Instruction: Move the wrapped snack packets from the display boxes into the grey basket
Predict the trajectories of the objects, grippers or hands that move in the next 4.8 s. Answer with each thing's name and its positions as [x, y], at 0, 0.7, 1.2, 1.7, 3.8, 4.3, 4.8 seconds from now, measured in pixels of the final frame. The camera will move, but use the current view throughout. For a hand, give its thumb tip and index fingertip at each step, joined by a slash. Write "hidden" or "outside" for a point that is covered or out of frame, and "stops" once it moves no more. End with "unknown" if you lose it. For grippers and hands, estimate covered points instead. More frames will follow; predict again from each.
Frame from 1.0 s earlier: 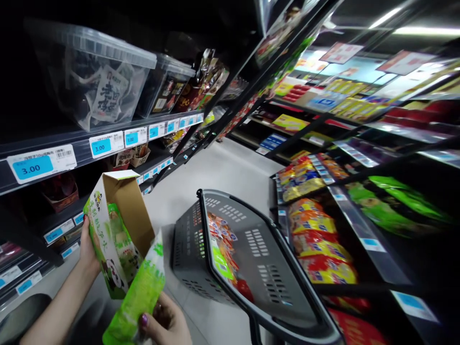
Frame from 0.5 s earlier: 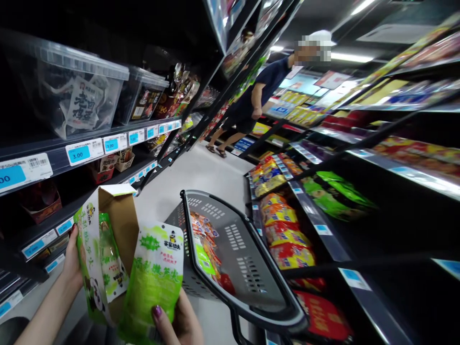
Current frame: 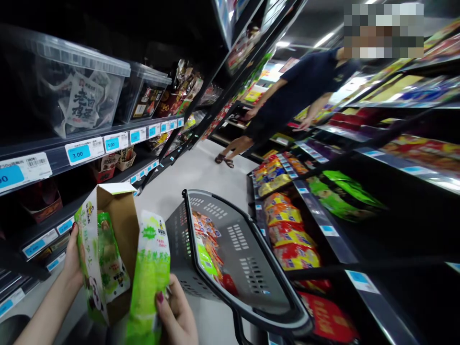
green and white panda display box: [106, 251] [104, 251] [102, 251] [98, 256] [103, 256] [100, 268] [108, 273]
green snack packet: [149, 278] [185, 284] [225, 250] [203, 253] hidden hidden hidden
green snack packet: [111, 255] [105, 257] [101, 257] [95, 261] [96, 264] [94, 281] [100, 286]
grey shopping basket: [230, 257] [230, 257] [230, 257] [230, 257] hidden [180, 228] [180, 228]
left hand: [82, 226]/[99, 222] [76, 225]/[94, 222] [74, 225]/[92, 222] [66, 228]/[82, 221] [68, 230]/[88, 226] [64, 228]/[81, 222] [70, 229]/[94, 227]
right hand: [156, 291]/[151, 275] [178, 286]/[155, 286] [236, 266]/[226, 264] [203, 248]/[208, 246] unknown

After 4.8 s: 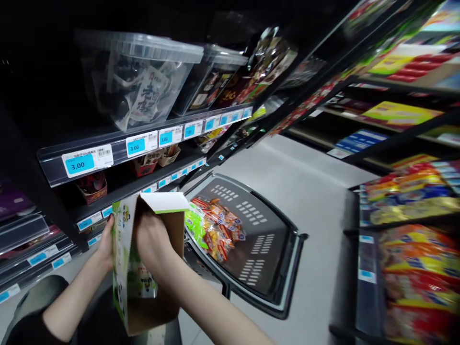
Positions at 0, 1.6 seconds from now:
green and white panda display box: [149, 264] [147, 252]
green snack packet: [142, 273] [177, 315]
right hand: [137, 227]/[130, 223] [188, 316]/[184, 310]

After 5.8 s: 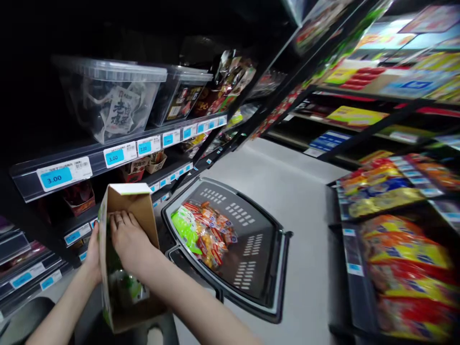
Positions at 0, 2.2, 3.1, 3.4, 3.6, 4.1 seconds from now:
green snack packet: [128, 283] [159, 306] [192, 274] [167, 270] [157, 278] [159, 273]
left hand: [102, 223]/[120, 219] [110, 229]/[125, 233] [111, 228]/[124, 234] [112, 229]/[123, 234] [113, 228]/[125, 235] [112, 227]/[125, 230]
right hand: [117, 244]/[108, 221] [168, 305]/[182, 323] [194, 291]/[197, 281] [169, 289]/[177, 259] [172, 277]/[169, 251] [167, 268]/[166, 253]

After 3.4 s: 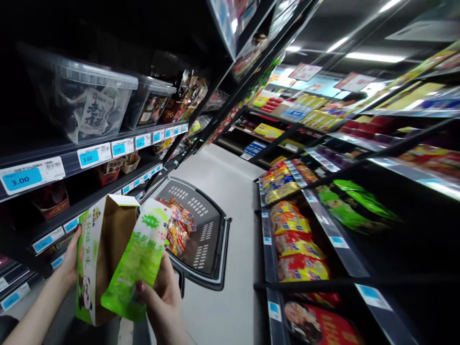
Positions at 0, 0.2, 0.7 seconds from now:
green snack packet: [138, 261] [130, 269] [131, 264]
right hand: [139, 277]/[146, 249] [142, 266]/[140, 243] [138, 259]/[137, 246]

